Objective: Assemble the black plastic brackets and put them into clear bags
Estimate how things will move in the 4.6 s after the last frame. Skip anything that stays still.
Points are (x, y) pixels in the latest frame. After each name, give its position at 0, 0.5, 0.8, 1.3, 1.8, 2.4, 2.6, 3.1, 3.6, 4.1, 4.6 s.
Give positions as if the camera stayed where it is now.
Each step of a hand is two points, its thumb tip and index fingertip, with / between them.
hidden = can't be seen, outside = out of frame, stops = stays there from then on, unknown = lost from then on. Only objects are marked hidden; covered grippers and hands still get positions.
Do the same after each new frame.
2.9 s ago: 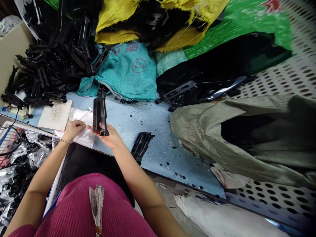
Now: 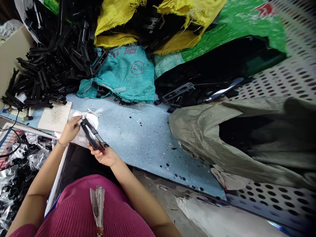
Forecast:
black plastic bracket pair: (94, 135) (100, 142) (90, 142) hidden hidden hidden hidden hidden hidden hidden hidden
black plastic bracket pair: hidden hidden hidden hidden hidden (83, 62) (97, 85) (135, 123) (136, 120) (126, 138) (138, 145)
black plastic bracket pair: hidden hidden hidden hidden hidden hidden hidden (106, 103) (106, 103) (106, 103) (110, 121)
left hand: (78, 125)/(83, 117) (72, 132)/(76, 121) (80, 144)/(88, 134) (59, 165)/(63, 163) unknown
right hand: (95, 140)/(91, 142) (99, 148)/(96, 150) (91, 144)/(88, 149) (90, 155)/(85, 150) (98, 139)/(97, 138) (103, 132)/(101, 131) (109, 125)/(107, 124) (124, 116)/(116, 117) (124, 118)/(121, 130) (114, 108)/(114, 113) (112, 115)/(111, 123)

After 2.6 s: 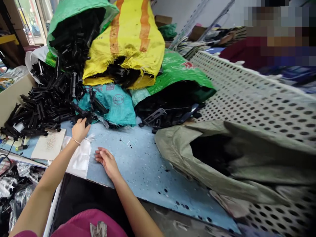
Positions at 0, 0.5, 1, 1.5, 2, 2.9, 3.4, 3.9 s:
black plastic bracket pair: (84, 118) (114, 150) (113, 149) (112, 164) (116, 172) stops
black plastic bracket pair: hidden (95, 130) (95, 130) (95, 130) (99, 147) (104, 163) (109, 171) (109, 171)
black plastic bracket pair: hidden hidden hidden hidden hidden hidden (81, 143) (90, 151)
left hand: (89, 126)/(86, 119) (106, 151)/(101, 138) (109, 153)/(101, 137) (109, 157)/(106, 155) (97, 142)/(104, 144) unknown
right hand: (100, 151)/(99, 149) (112, 141)/(106, 143) (112, 144)/(111, 156) (103, 135)/(104, 139) (101, 141)/(102, 149) (91, 132)/(93, 137) (90, 142)/(91, 147) (94, 153)/(97, 159)

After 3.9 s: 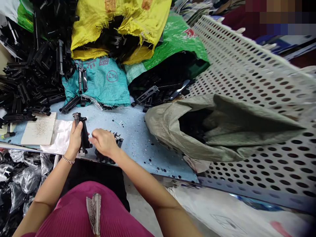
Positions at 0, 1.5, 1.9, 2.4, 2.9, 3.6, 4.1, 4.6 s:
black plastic bracket pair: (117, 145) (117, 145) (117, 145) (117, 145) (117, 145) (120, 139) (128, 140) (128, 140)
black plastic bracket pair: (103, 154) (103, 154) (103, 154) (103, 154) (103, 154) (110, 141) (120, 140) (120, 140)
black plastic bracket pair: (82, 132) (109, 139) stops
black plastic bracket pair: hidden (84, 126) (83, 127) (95, 141) stops
black plastic bracket pair: (82, 78) (82, 78) (82, 78) (84, 83) (88, 129) (90, 139) (102, 139) (87, 126)
left hand: (83, 121)/(84, 121) (88, 128)/(85, 120) (86, 126)/(82, 126) (88, 125)/(84, 119) (91, 126)/(87, 117) (89, 131)/(87, 128) (86, 138)/(86, 135) (74, 136)/(72, 139)
right hand: (87, 134)/(91, 139) (89, 120)/(92, 125) (85, 116)/(86, 121) (85, 98)/(88, 93) (92, 116)/(95, 123) (114, 145)/(116, 136) (100, 151)/(98, 146) (90, 131)/(85, 133)

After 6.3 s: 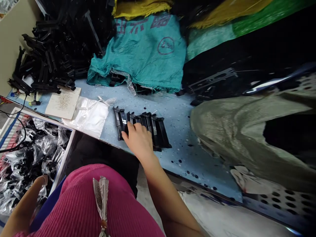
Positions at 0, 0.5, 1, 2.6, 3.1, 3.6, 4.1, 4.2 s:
black plastic bracket pair: (136, 122) (136, 122) (136, 122) (134, 127) (127, 126) (116, 109) (110, 127) (105, 125)
black plastic bracket pair: (121, 123) (122, 117) (112, 103) hidden hidden hidden hidden hidden
right hand: (124, 131)/(127, 124) (122, 126)/(120, 122) (105, 112)/(104, 113) (139, 134)/(142, 130) (132, 134)/(133, 125) (112, 118)/(109, 117) (112, 133)/(104, 132) (108, 132)/(99, 132)

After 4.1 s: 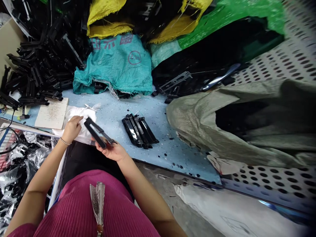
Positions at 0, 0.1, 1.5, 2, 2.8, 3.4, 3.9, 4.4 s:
black plastic bracket pair: (147, 131) (147, 131) (147, 131) (147, 131) (147, 131) (144, 129) (127, 126) (93, 118)
black plastic bracket pair: (133, 130) (133, 130) (116, 133) (120, 128) (93, 129) hidden hidden hidden
clear plastic bag: hidden hidden (80, 123) (82, 123) (87, 124) hidden hidden hidden
right hand: (101, 138)/(94, 138) (98, 138)/(90, 139) (113, 136)/(112, 137) (119, 133)/(118, 132) (93, 134)/(90, 137) (147, 131)/(146, 126) (129, 133)/(127, 131) (95, 127)/(94, 127)

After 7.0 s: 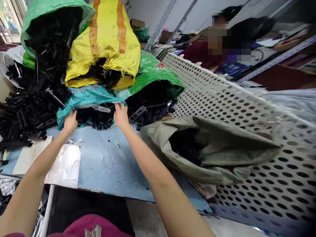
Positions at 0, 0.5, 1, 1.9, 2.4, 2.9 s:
black plastic bracket: hidden hidden (80, 116) (84, 117) (94, 157) (91, 161)
left hand: (75, 120)/(77, 112) (77, 94)/(75, 95) (80, 96)/(77, 97) (87, 122)/(85, 110) (100, 157)/(98, 155) (95, 157)/(94, 156)
right hand: (115, 113)/(113, 103) (117, 101)/(115, 102) (115, 96)/(117, 98) (103, 124)/(103, 116) (104, 152)/(102, 147) (92, 180)/(95, 179)

